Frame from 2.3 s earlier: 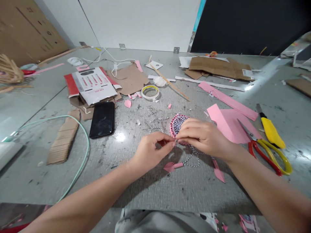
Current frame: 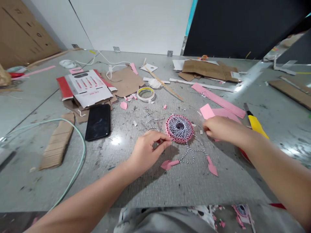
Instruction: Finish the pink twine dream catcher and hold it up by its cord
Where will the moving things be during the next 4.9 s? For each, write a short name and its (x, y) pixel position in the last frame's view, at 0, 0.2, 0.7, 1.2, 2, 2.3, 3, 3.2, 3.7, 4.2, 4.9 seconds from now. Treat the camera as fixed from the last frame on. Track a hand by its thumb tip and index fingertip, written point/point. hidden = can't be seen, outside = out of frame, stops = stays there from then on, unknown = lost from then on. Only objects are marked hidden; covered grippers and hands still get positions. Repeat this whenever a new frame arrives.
thin wooden toothpick: (200, 114) (200, 114) (199, 118) (188, 132) (187, 133) (185, 135) (181, 137) (180, 138) (187, 135) (192, 130) (192, 130)
left hand: (169, 141)/(170, 142) (169, 140)/(171, 141) (169, 136)/(176, 139) (168, 138)/(175, 140) (168, 138)/(174, 142) (168, 138)/(175, 141) (181, 147)/(173, 121) (180, 144)/(173, 119) (178, 141)/(171, 120) (171, 135)/(167, 120) (176, 136)/(171, 120)

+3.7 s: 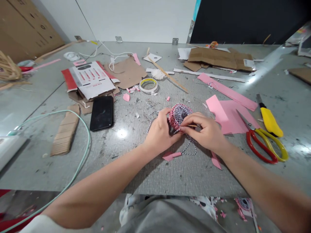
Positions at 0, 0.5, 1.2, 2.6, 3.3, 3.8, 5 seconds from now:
pink twine dream catcher: (180, 118) (182, 114) (180, 114) (181, 115) (182, 114) (171, 123) (167, 125)
thin wooden toothpick: (190, 126) (195, 121) (195, 121) hidden hidden hidden hidden
left hand: (181, 132)/(173, 111) (173, 126)/(169, 110) (177, 128)/(173, 111) (173, 123)/(171, 112) (172, 116)/(175, 111) (180, 95)/(186, 91) (158, 122)/(156, 119)
right hand: (182, 127)/(182, 127) (185, 123)/(185, 123) (187, 122)/(188, 124) (180, 129)/(179, 132) (197, 102)/(197, 101) (200, 66)/(191, 78) (166, 124)/(159, 118)

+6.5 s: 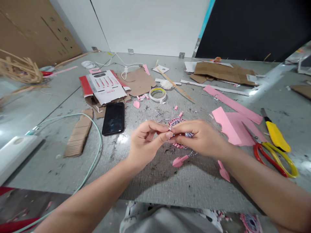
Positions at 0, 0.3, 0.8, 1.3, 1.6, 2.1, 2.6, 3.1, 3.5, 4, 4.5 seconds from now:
small pink paper tube bead: (176, 107) (176, 107) (176, 107) (176, 108) (175, 106) (171, 123) (175, 122) (175, 123) (180, 119) (178, 118) (180, 120)
left hand: (173, 134)/(166, 134) (174, 135)/(166, 136) (173, 133)/(164, 130) (175, 136)/(166, 132) (172, 132)/(168, 131) (169, 130)/(160, 130) (169, 130)/(159, 130) (173, 132)/(159, 131) (170, 130)/(167, 127) (169, 131)/(162, 125) (171, 131)/(173, 131)
right hand: (170, 139)/(169, 141) (168, 140)/(173, 145) (178, 115)/(177, 117) (175, 109)/(175, 109) (174, 107)/(175, 100) (169, 127)/(171, 122) (173, 124)/(172, 117) (175, 121)/(171, 119) (178, 118)/(173, 115) (178, 116)/(170, 117) (178, 119)/(171, 120)

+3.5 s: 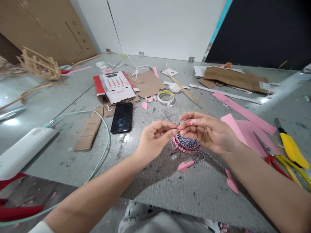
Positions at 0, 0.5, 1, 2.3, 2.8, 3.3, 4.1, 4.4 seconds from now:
small pink paper tube bead: (190, 123) (189, 122) (190, 125) (182, 125) (177, 124) (177, 125) hidden hidden
left hand: (179, 133)/(176, 130) (178, 134)/(171, 127) (180, 135)/(182, 134) (168, 125)/(170, 134) (171, 123)/(170, 130) (166, 121)/(167, 126) stops
right hand: (189, 122)/(183, 119) (189, 120)/(181, 120) (189, 123)/(181, 123) (182, 124)/(180, 125) (180, 124)/(182, 122) (181, 124)/(179, 125) (185, 129)/(182, 130) (185, 130)/(182, 129)

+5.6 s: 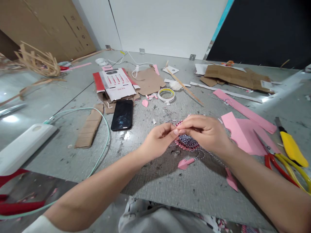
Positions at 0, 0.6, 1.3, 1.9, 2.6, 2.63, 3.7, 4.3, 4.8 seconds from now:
small pink paper tube bead: hidden hidden hidden (184, 122) (181, 124) (181, 124) (180, 127) (182, 122) (181, 124)
left hand: (183, 130)/(179, 139) (182, 134)/(183, 134) (179, 132)/(183, 134) (178, 131)/(179, 132) (179, 130)/(180, 130) (179, 130)/(180, 130) (182, 132)/(170, 126) (180, 129)/(176, 121) (178, 130)/(181, 131)
right hand: (179, 130)/(178, 133) (181, 127)/(192, 137) (187, 122)/(182, 121) (183, 128)/(183, 120) (182, 128)/(182, 123) (182, 128)/(182, 123) (180, 131)/(181, 126) (181, 125)/(183, 122) (182, 126)/(183, 122)

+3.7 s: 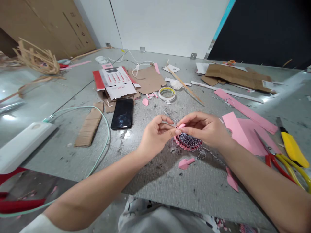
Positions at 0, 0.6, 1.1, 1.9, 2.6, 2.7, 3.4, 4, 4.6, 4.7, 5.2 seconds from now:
white tape roll with yellow core: (167, 93) (167, 93) (167, 93) (167, 93) (167, 93) (167, 93) (167, 93) (167, 93) (166, 93) (165, 93) (190, 106)
left hand: (183, 131)/(171, 125) (181, 128)/(176, 121) (179, 130)/(181, 130) (178, 130)/(182, 133) (182, 132)/(182, 133) (185, 136)/(184, 133) (184, 138)/(184, 132) (180, 131)/(178, 122) (177, 132)/(185, 134) (178, 133)/(186, 132) (179, 133)/(184, 129)
right hand: (181, 131)/(182, 126) (182, 125)/(184, 121) (182, 125)/(184, 122) (180, 129)/(181, 124) (182, 130)/(183, 128) (183, 128)/(184, 128) (182, 131)/(179, 132) (182, 127)/(177, 128) (175, 99)/(170, 97) (174, 97)/(169, 96) (196, 99)/(199, 110)

